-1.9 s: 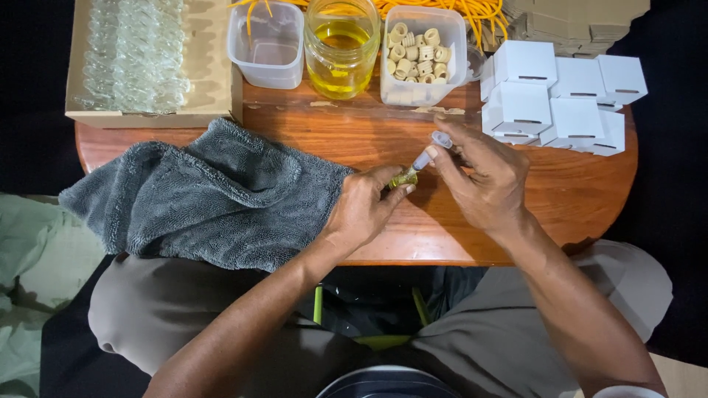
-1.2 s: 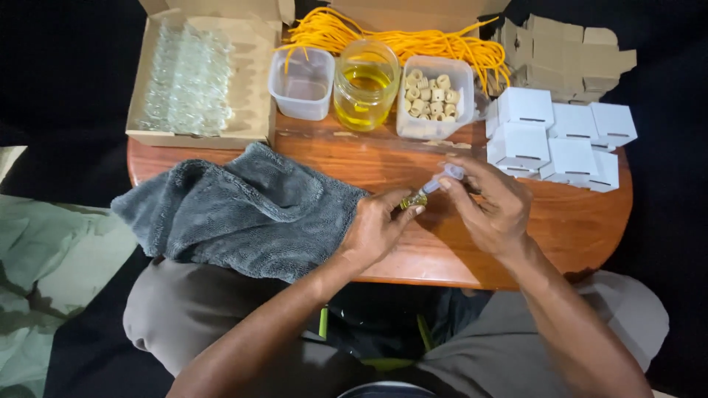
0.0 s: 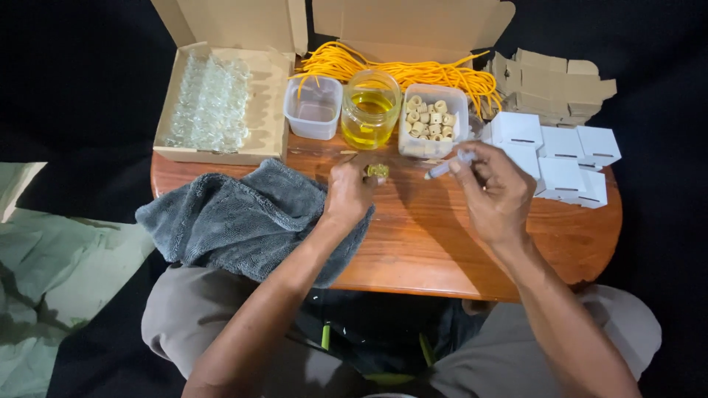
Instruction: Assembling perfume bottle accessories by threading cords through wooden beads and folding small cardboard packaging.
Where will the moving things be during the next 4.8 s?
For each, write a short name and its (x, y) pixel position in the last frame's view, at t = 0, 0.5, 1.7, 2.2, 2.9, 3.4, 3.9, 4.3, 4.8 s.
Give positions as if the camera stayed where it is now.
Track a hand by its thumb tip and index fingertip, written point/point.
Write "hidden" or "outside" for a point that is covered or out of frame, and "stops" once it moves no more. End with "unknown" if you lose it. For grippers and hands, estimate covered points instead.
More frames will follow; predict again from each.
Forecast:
small glass perfume bottle: (376, 171) (376, 176) (381, 177) (381, 177) (381, 177) (381, 177) (379, 177) (389, 185) (417, 223)
plastic syringe: (448, 167) (407, 113) hidden hidden (395, 74) (400, 64) (410, 79) (444, 128) (459, 186)
left hand: (380, 174)/(377, 164) (364, 176)/(372, 155) (362, 100)/(364, 105) (356, 103)/(361, 102) (374, 70)/(358, 90) (381, 88)/(385, 89) (382, 189)/(377, 162) (397, 196)/(394, 185) (421, 232)/(422, 217)
right hand: (458, 162)/(461, 144) (412, 105)/(416, 86) (381, 96)/(373, 90) (394, 83)/(389, 82) (412, 48)/(404, 51) (391, 68)/(404, 45) (409, 77)/(416, 54) (448, 119)/(470, 77) (467, 179)/(483, 152)

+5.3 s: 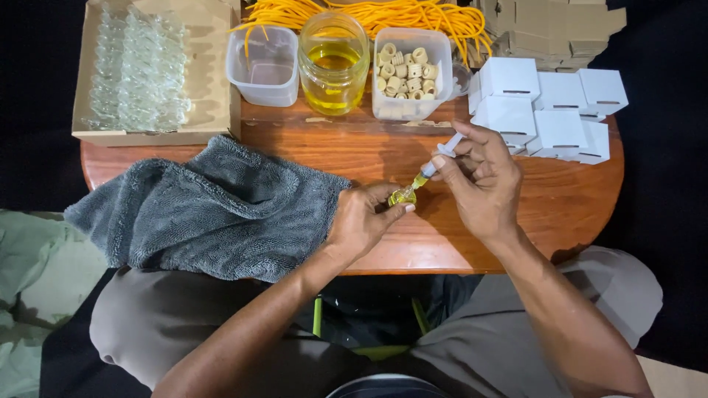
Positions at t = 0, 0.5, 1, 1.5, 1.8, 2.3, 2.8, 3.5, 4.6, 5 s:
plastic syringe: (437, 161) (435, 163) (434, 163) (433, 163) (433, 164) (430, 166) (428, 169) stops
right hand: (442, 158)/(459, 121) (437, 159)/(454, 124) (437, 159)/(456, 123) (439, 159)/(456, 124) (437, 161)/(453, 124) (431, 170)/(447, 129) (431, 171)/(445, 134) (434, 171)/(446, 136) (431, 174)/(437, 146) (434, 180)/(446, 149)

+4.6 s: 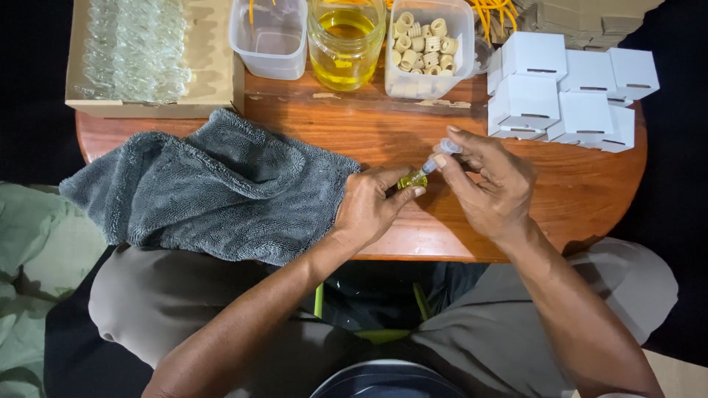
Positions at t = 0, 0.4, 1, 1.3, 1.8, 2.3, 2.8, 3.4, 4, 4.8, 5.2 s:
small glass perfume bottle: (412, 181) (411, 175) (396, 158) (389, 150) (379, 138) (378, 138) (375, 135) (374, 134) (374, 132) (393, 149) (395, 150)
plastic syringe: (437, 158) (439, 156) (369, 106) (337, 83) (287, 48) stops
left hand: (420, 189)/(415, 169) (421, 186)/(417, 169) (368, 150)/(363, 138) (365, 149)/(359, 135) (384, 148)/(379, 128) (380, 148)/(377, 127) (376, 144)/(376, 124) (374, 143)/(373, 125) (376, 143)/(372, 121) (395, 156)/(395, 141) (393, 158)/(395, 140)
right hand: (446, 157)/(455, 126) (449, 163)/(464, 130) (263, 38)/outside (260, 31)/(248, 38) outside (481, 50)/(489, 53) (483, 47)/(482, 50) (480, 59)/(481, 64) (489, 52)/(482, 56) (407, 142)/(406, 134) (408, 149)/(406, 138)

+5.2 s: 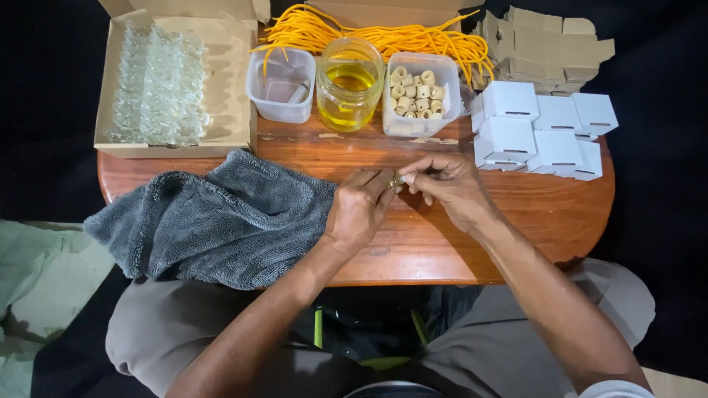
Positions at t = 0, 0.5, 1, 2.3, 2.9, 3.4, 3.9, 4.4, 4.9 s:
small glass perfume bottle: (395, 182) (397, 188) (384, 183) hidden hidden hidden (316, 195) (312, 196) (425, 224)
gray microfiber towel: (216, 223) (216, 223) (216, 223) (216, 221) (216, 219) (212, 215) (213, 215) (211, 214) (245, 219)
small white bottle stopper: (403, 178) (399, 177) (395, 176) hidden hidden hidden (314, 180) (303, 183) (414, 214)
left hand: (393, 189)/(395, 173) (396, 192)/(400, 178) (385, 195)/(371, 168) (314, 167)/(311, 184) (298, 157)/(307, 141) (298, 157)/(302, 171) (286, 157)/(297, 165) (279, 164)/(291, 168) (329, 229)/(330, 192)
right hand: (407, 181)/(404, 172) (399, 187)/(390, 173) (394, 184)/(390, 173) (329, 195)/(321, 207) (321, 195)/(319, 185) (323, 199)/(322, 178) (323, 198)/(324, 178) (308, 209)/(309, 180) (422, 239)/(417, 213)

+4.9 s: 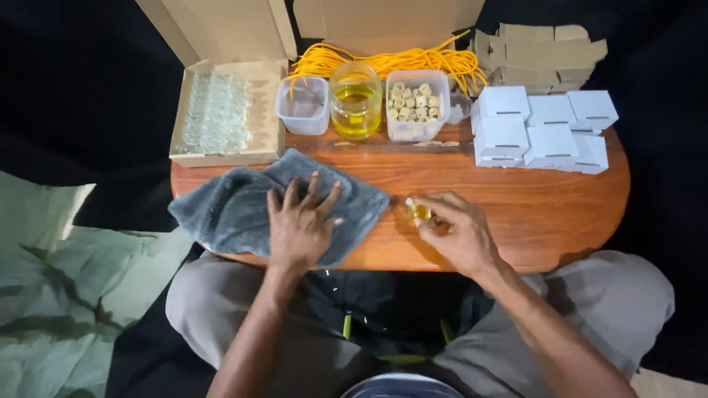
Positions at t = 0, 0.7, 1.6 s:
small glass perfume bottle: (419, 211) (429, 204) (438, 196)
gray microfiber towel: (271, 210) (306, 200) (267, 215)
small white bottle stopper: (409, 202) (422, 193) (433, 184)
left hand: (339, 219)/(340, 187) (370, 172)/(366, 145) (340, 222)/(349, 201)
right hand: (418, 225)/(411, 202) (431, 215)/(428, 189) (434, 208)/(441, 185)

